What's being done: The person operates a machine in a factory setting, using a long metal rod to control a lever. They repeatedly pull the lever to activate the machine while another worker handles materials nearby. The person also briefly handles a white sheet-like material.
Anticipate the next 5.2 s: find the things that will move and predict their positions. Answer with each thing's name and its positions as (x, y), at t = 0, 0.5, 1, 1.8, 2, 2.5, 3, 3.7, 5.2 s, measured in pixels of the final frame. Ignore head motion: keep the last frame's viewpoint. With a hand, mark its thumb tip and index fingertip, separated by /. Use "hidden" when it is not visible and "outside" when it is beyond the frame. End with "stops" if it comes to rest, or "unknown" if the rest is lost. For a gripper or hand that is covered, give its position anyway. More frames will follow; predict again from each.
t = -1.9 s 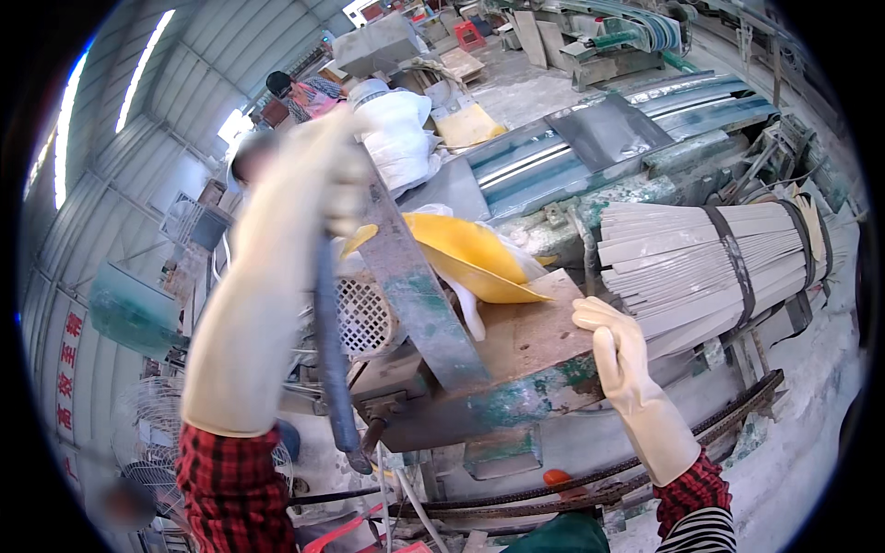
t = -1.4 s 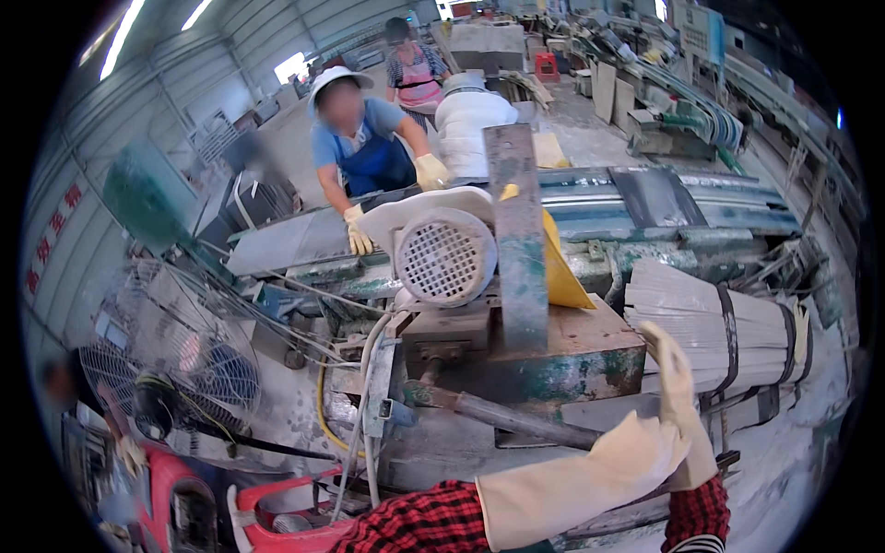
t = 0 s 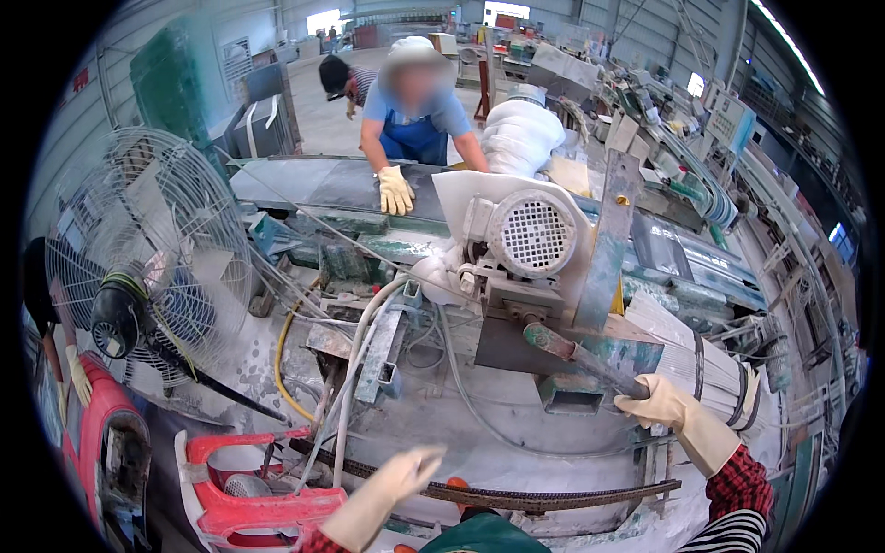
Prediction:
long metal crank lever: (592, 364) (603, 361) (584, 367) (579, 367) (576, 368) (545, 389) (534, 401) (441, 367) (575, 377)
left hand: (439, 462)/(442, 450) (415, 526)/(416, 517) (407, 522)/(408, 514) (420, 524)/(421, 514) (419, 523)/(419, 514) (392, 543)/(393, 535) (393, 537)/(393, 536) (293, 378)/(317, 363) (696, 424)/(692, 419)
right hand: (618, 402)/(632, 411) (624, 403)/(638, 411) (618, 405)/(630, 411) (616, 405)/(629, 410) (608, 411)/(619, 418) (530, 454)/(535, 464) (458, 451)/(447, 472) (467, 415)/(465, 387) (684, 345)/(679, 334)

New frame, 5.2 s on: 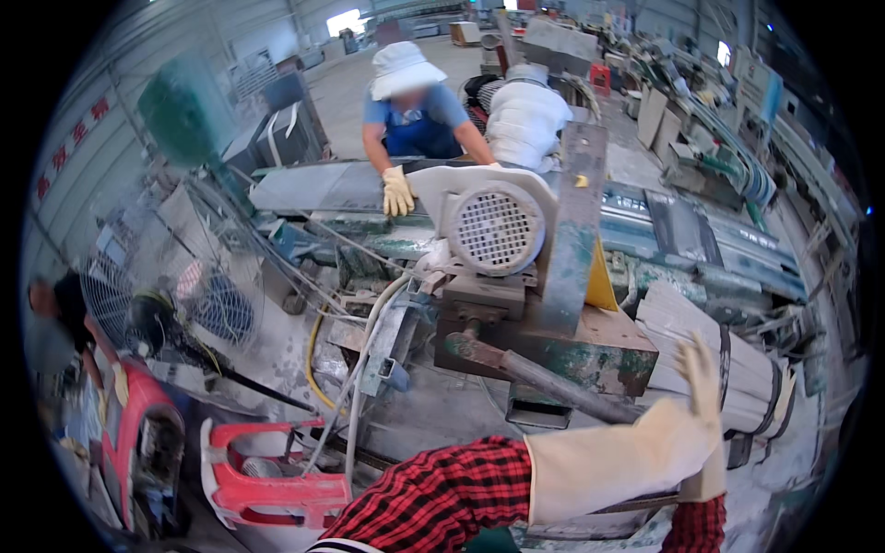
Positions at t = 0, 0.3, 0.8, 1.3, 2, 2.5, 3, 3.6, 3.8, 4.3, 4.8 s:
long metal crank lever: (550, 383) (548, 385) (479, 410) (480, 404) (483, 412) (418, 396) (411, 379) (396, 364) (391, 358) (402, 373) (405, 376)
left hand: (688, 452)/(686, 443) (639, 488)/(642, 484) (421, 538)/(423, 537) (420, 453)/(445, 454) (424, 468)/(433, 498) (288, 407)/(321, 397) (292, 400)/(302, 386) (290, 394)/(301, 379) (288, 396)/(297, 378) (285, 410)/(290, 392) (285, 413)/(291, 395)
right hand: (691, 349)/(690, 334) (596, 398)/(587, 401) (456, 401)/(442, 419) (439, 401)/(430, 412) (424, 437)/(416, 446) (357, 382)/(340, 389) (529, 392)/(525, 381) (631, 323)/(631, 328) (632, 320)/(633, 326) (638, 320)/(635, 327) (639, 316)/(636, 322)

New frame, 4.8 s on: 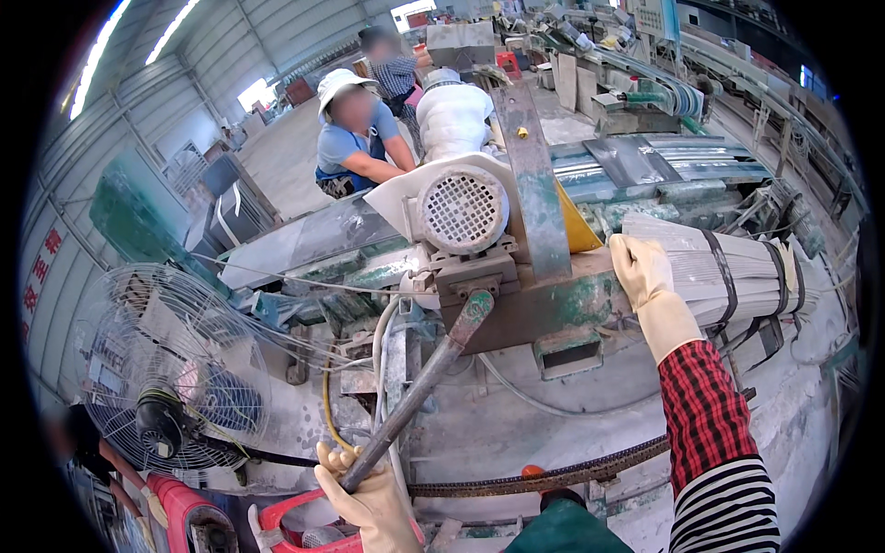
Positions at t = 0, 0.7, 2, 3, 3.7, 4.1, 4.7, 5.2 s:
long metal crank lever: (422, 387) (421, 389) (421, 390) (421, 391) (411, 384) (377, 358) (401, 364) (356, 367)
left hand: (318, 468)/(318, 448) (319, 470)/(320, 450) (318, 475)/(316, 454) (318, 480)/(319, 459) (308, 441)/(318, 448) (242, 367)/(254, 404) (252, 347)/(258, 376) (260, 344)/(261, 376)

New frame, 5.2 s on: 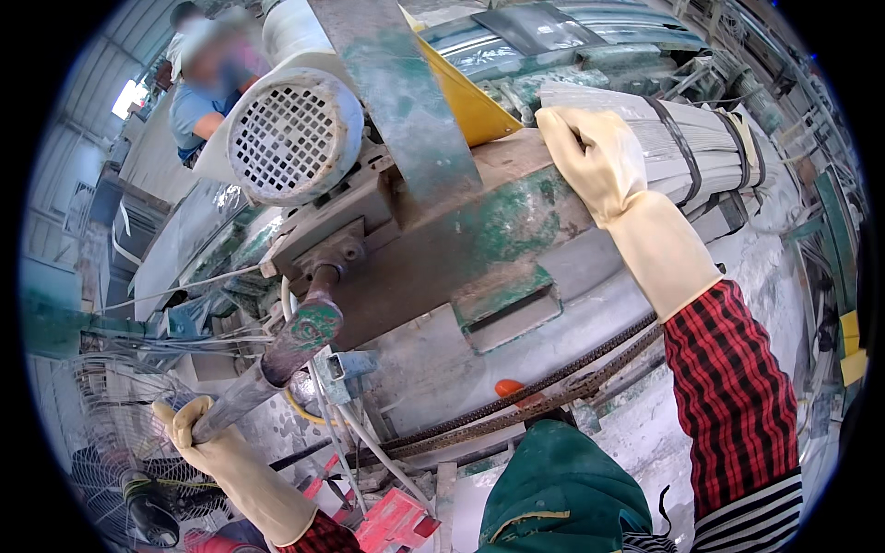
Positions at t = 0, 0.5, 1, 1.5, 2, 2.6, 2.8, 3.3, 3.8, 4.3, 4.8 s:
long metal crank lever: (263, 377) (272, 372) (243, 346) (295, 348) (303, 342) stops
left hand: (160, 405)/(178, 440) (185, 413)/(177, 406) (189, 407)/(166, 388) (185, 408)/(178, 388) stops

